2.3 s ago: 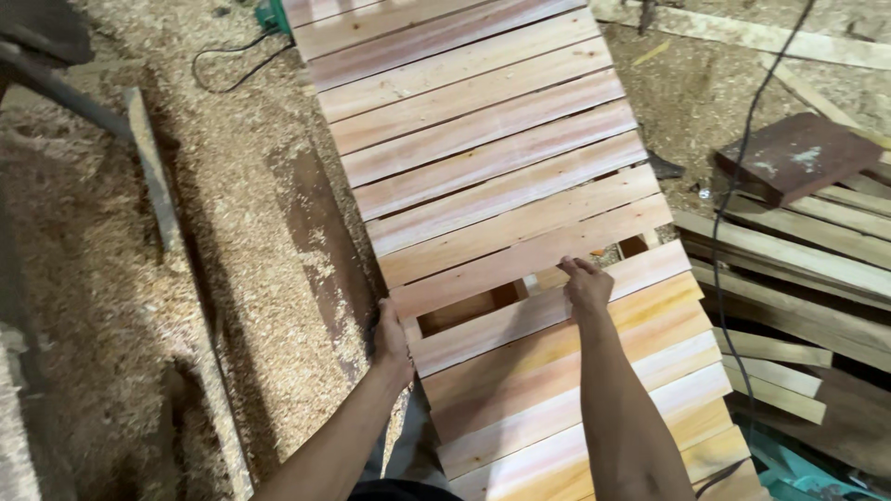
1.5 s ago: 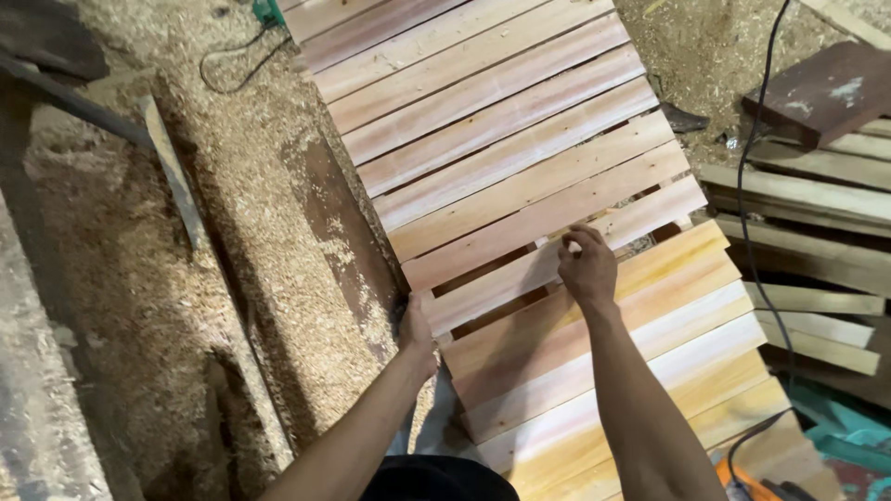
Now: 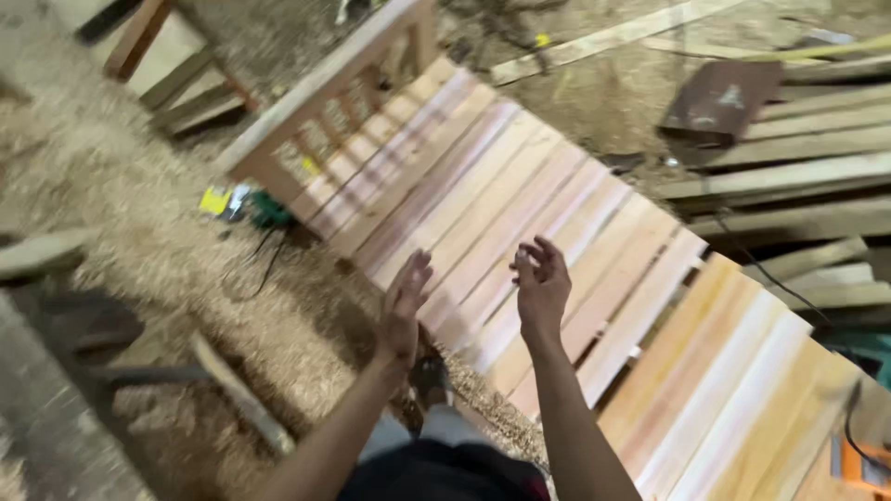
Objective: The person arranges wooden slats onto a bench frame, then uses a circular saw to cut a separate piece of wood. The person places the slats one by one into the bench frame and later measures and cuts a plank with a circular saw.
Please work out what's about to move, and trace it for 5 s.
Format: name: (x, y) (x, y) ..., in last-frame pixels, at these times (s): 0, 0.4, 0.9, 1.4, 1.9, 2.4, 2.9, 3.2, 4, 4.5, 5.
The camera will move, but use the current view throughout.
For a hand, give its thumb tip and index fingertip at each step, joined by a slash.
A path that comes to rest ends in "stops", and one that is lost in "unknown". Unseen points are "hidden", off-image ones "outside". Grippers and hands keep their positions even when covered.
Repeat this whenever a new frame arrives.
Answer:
left hand: (416, 276)/(420, 254) (282, 164)/(308, 147) (200, 11)/(255, 16) outside outside outside outside outside outside outside outside
right hand: (522, 253)/(535, 237) (403, 159)/(413, 140) (327, 82)/(345, 71) (382, 56)/(402, 50) (405, 42)/(426, 45) outside outside outside outside outside (873, 269)/(871, 297)

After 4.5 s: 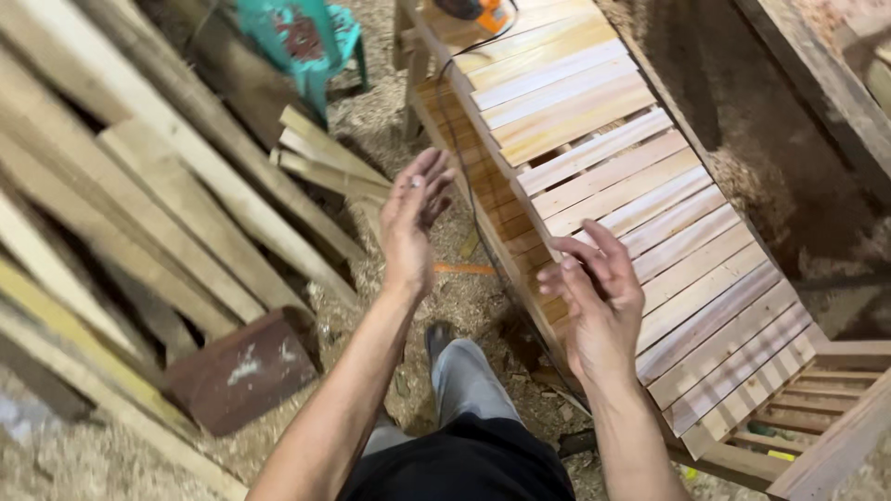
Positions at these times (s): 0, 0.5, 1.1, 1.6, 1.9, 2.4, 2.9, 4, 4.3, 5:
orange electric planer: (473, 11) (473, 11) (473, 11) (455, 6) outside outside (609, 241) (500, 487) (500, 467) (511, 445)
left hand: (419, 177)/(433, 151) (450, 28)/(448, 15) (452, 1)/outside (408, 12)/(406, 8) (388, 14)/(389, 13) (435, 12)/(450, 12) (587, 177)/(600, 184) (550, 459)/(554, 452) (539, 446)/(550, 440) (584, 428)/(598, 424)
right hand: (569, 262)/(585, 224) (551, 65)/(554, 54) (485, 21)/(505, 7) outside/(471, 2) outside outside (604, 241)/(596, 249) (499, 479)/(502, 487) (498, 464)/(496, 470) (573, 451)/(571, 448)

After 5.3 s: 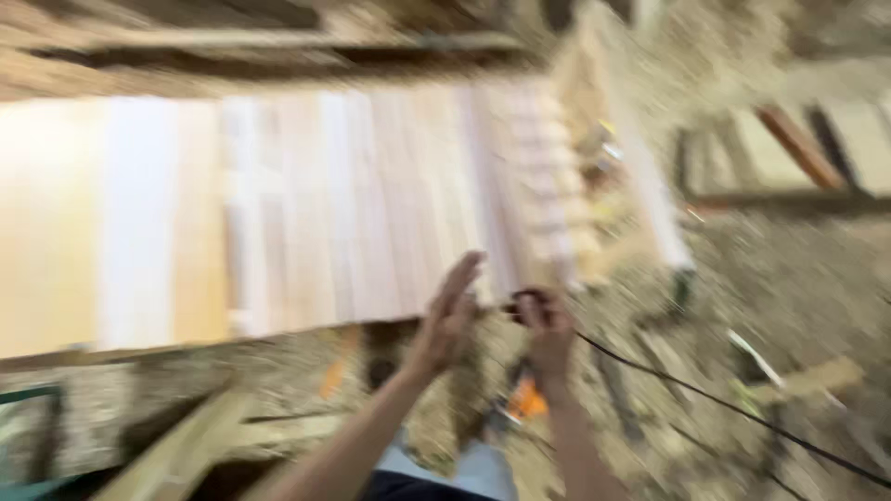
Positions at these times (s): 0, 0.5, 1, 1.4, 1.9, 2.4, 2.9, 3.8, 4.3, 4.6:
whitish wooden slat: (253, 216) (253, 216) (253, 216) (255, 208) (271, 222) (270, 218) (266, 213) (256, 218) stops
yellow-orange wooden slat: (212, 220) (212, 220) (212, 220) (212, 220) (212, 220) (212, 220) (212, 220) (219, 212) (226, 209) (226, 208)
left hand: (476, 297)/(473, 258) (261, 231)/(228, 196) (239, 273)/(206, 270) (293, 256)/(249, 239) (295, 269)/(260, 258) (294, 275)/(261, 260) (294, 268)/(262, 253) (267, 285)/(232, 275) (275, 286)/(238, 271) (278, 288)/(240, 273)
right hand: (527, 297)/(523, 291) (368, 203)/(366, 193) (301, 140)/(307, 129) (284, 127)/(282, 96) (293, 137)/(297, 120) (296, 138)/(301, 122) (296, 133)/(303, 113) (271, 131)/(275, 117) stops

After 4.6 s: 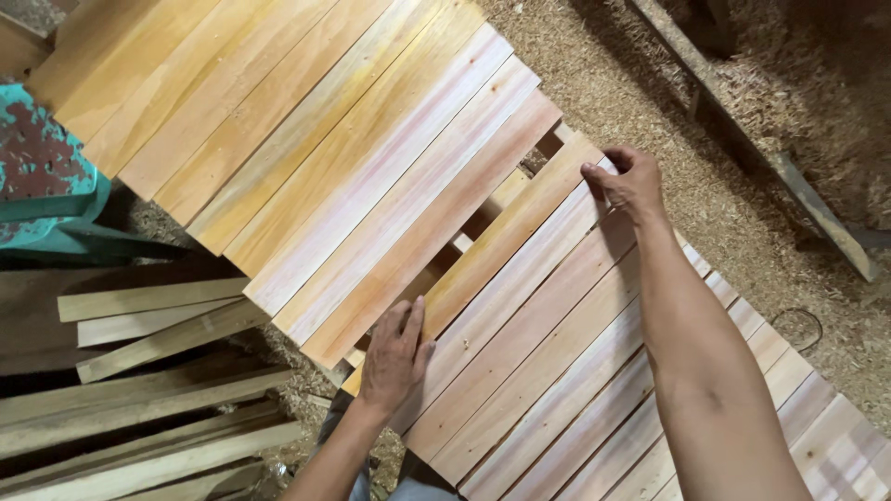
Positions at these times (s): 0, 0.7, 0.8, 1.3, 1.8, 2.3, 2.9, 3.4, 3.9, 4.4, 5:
yellow-orange wooden slat: (477, 260) (476, 262) (474, 262) (452, 283) stops
salmon-colored wooden slat: (432, 230) (432, 230) (432, 230) (439, 236) (445, 232) (449, 235) (431, 257) stops
white and peach wooden slat: (406, 200) (406, 200) (406, 200) (406, 200) (406, 200) (406, 200) (404, 198) (410, 211) (411, 211) (397, 227) (397, 227)
left hand: (434, 343)/(418, 297) (430, 343)/(413, 298) (430, 341)/(412, 294) (400, 316)/(393, 284) (398, 314)/(381, 276) (396, 323)/(382, 279) (375, 295)/(368, 243) (379, 310)/(375, 266) (373, 309)/(367, 269) (351, 279)/(319, 236) (306, 290)/(253, 298)
right hand: (582, 170)/(602, 151) (581, 173)/(597, 153) (574, 163)/(593, 140) (539, 146)/(561, 115) (545, 146)/(563, 119) (543, 145)/(566, 118) (514, 100)/(540, 74) (521, 119)/(541, 103) (536, 143)/(556, 129) (510, 100)/(548, 57) (493, 101)/(532, 64)

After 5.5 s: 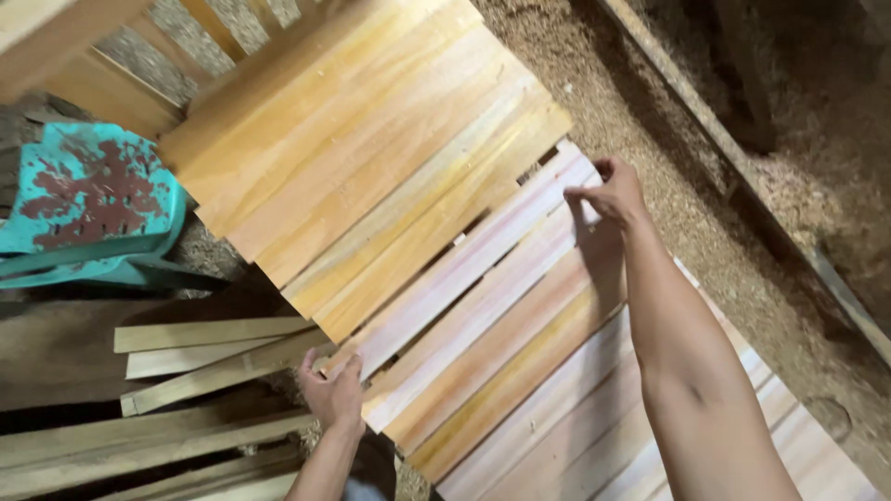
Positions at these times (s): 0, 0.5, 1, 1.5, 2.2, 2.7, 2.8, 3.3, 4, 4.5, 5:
golden wooden slat: (443, 223) (438, 232) (439, 236) (370, 144) (468, 152) (435, 238) (435, 243) (437, 241) (425, 238) stops
yellow gray-streaked wooden slat: (415, 195) (415, 195) (415, 195) (415, 195) (415, 195) (415, 195) (415, 195) (415, 195) (415, 195) (390, 178) (311, 41)
left hand: (356, 353)/(313, 350) (321, 327)/(320, 332) (327, 333)/(322, 334) (156, 141)/(152, 139) (387, 310)/(361, 242) (373, 339)/(359, 280) (367, 343)/(339, 283) (326, 343)/(326, 343) (314, 325)/(293, 325) (236, 291)/(242, 287) (340, 191)/(297, 120)
right hand: (559, 188)/(591, 159) (540, 155)/(569, 121) (539, 157)/(572, 124) (527, 127)/(559, 83) (468, 176)/(474, 167) (504, 197)/(517, 215) (533, 177)/(547, 188) (550, 151)/(562, 140) (545, 127)/(571, 105) (547, 89)/(552, 73) (432, 112)/(422, 96)

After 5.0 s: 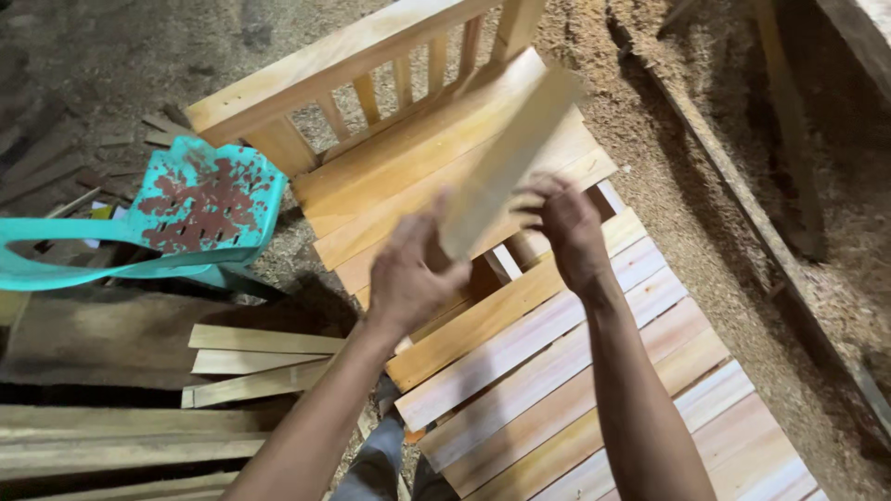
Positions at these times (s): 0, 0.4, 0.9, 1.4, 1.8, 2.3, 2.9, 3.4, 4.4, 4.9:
yellow gray-streaked wooden slat: (504, 164) (517, 265) (496, 266) (499, 262) (488, 261) stops
tan wooden slat: (466, 234) (466, 234) (466, 234) (466, 234) (488, 233) (375, 217) (464, 241) (485, 248) (487, 260) (480, 268)
peach wooden slat: (439, 216) (439, 216) (439, 216) (439, 216) (439, 216) (439, 216) (439, 216) (439, 216) (439, 216) (462, 217)
left hand: (466, 259)/(440, 196) (401, 354)/(387, 341) (387, 349)/(352, 331) (379, 333)/(358, 324) (365, 320)/(357, 322) (387, 221)/(380, 214) (448, 318)/(415, 242) (431, 314)/(412, 272) (383, 328)/(369, 319) (351, 303)/(340, 298)
right hand: (548, 204)/(538, 188) (622, 180)/(655, 167) (621, 202)/(625, 193) (613, 189)/(622, 181) (612, 158)/(631, 145) (554, 309)/(537, 293) (539, 176)/(541, 177) (599, 187)/(622, 173) (604, 196)/(617, 184) (583, 172)/(605, 158)

